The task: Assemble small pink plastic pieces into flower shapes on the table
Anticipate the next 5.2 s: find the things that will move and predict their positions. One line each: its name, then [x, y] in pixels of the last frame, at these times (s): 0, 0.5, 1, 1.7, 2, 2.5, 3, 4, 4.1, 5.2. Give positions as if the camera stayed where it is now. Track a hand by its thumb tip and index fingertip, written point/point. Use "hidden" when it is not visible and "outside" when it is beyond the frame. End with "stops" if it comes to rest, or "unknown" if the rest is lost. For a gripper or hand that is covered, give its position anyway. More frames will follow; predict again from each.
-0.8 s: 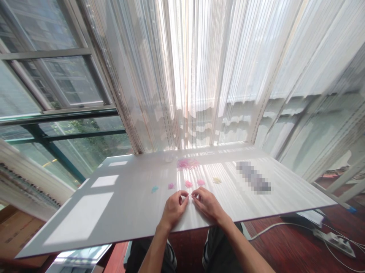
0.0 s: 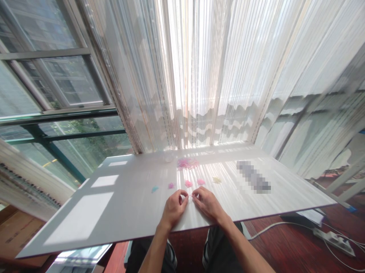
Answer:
small pink plastic piece: [190, 196] [190, 195] [189, 195] [189, 194] [188, 193] [187, 181] [186, 185] [186, 186] [186, 186] hidden
left hand: [187, 197]/[187, 198] [187, 197]/[187, 198] [187, 196]/[187, 197] [186, 195]/[188, 196] [186, 194]/[187, 196] [185, 182]/[186, 181] [185, 186]/[186, 185] [186, 188]/[185, 189] [186, 188]/[185, 189] [188, 195]/[190, 196]

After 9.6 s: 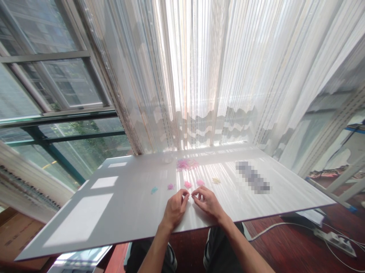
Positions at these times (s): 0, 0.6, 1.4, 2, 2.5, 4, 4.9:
left hand: [187, 195]/[189, 196] [188, 196]/[190, 197] [187, 194]/[188, 195] [184, 185]/[185, 186] [185, 185]/[185, 185] [188, 202]/[187, 200] [188, 204]/[188, 198]

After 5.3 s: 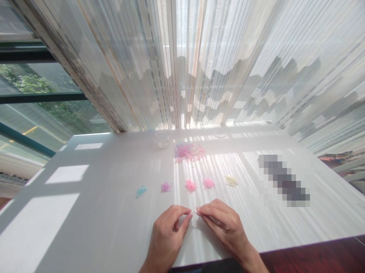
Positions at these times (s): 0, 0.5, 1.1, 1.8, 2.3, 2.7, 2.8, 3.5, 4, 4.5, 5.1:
small pink plastic piece: [194, 212] [188, 194] [191, 189] hidden hidden hidden hidden hidden hidden hidden hidden
left hand: [189, 216]/[191, 214] [184, 201]/[186, 199] [187, 194]/[188, 193] [185, 196]/[188, 196] [180, 175]/[184, 168] [183, 159]/[183, 143] [186, 157]/[187, 141] [185, 157]/[188, 148] [183, 156]/[188, 146] [183, 149]/[186, 150] [184, 148]/[187, 151]
right hand: [204, 213]/[196, 212] [205, 203]/[201, 203] [204, 207]/[199, 208] [204, 203]/[199, 203] [211, 166]/[209, 169] [205, 143]/[203, 140] unknown

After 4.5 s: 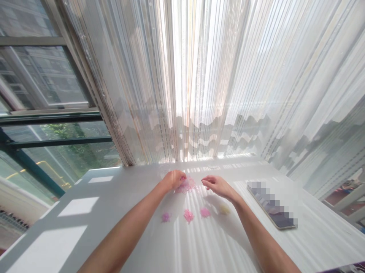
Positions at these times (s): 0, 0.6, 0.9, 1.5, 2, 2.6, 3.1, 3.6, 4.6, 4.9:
bunch of pink plastic pieces: [183, 183] [185, 183] [187, 184] [185, 182] [182, 178] [182, 179] [182, 178] [189, 190] [187, 245] [188, 244]
left hand: [182, 180]/[185, 181] [183, 179]/[185, 182] [184, 185]/[189, 180] [184, 178]/[186, 181] [183, 176]/[184, 179] [183, 177]/[182, 181] [183, 176]/[182, 180] [190, 192]/[188, 198] [185, 251]/[187, 238] [187, 246]/[187, 243]
right hand: [203, 181]/[202, 184] [208, 183]/[205, 186] [209, 184]/[206, 187] [208, 185]/[205, 188] [207, 186]/[204, 188] [207, 188]/[203, 189] [206, 188]/[203, 190] [207, 188]/[203, 189] [197, 232]/[193, 226] [191, 242]/[188, 238]

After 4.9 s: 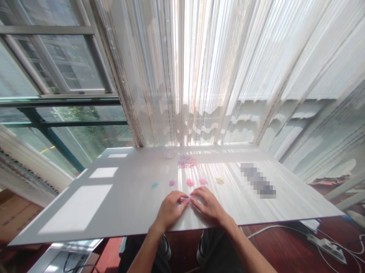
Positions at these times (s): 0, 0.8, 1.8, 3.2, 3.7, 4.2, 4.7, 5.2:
left hand: [188, 201]/[189, 200] [189, 203]/[190, 199] [176, 207]/[178, 198] [189, 200]/[190, 198] [187, 197]/[189, 198] stops
right hand: [192, 199]/[189, 197] [197, 195]/[193, 195] [196, 195]/[193, 194] [194, 200]/[191, 198] [197, 195]/[193, 194] [196, 192]/[195, 193] [196, 193]/[194, 194] [193, 198]/[192, 198]

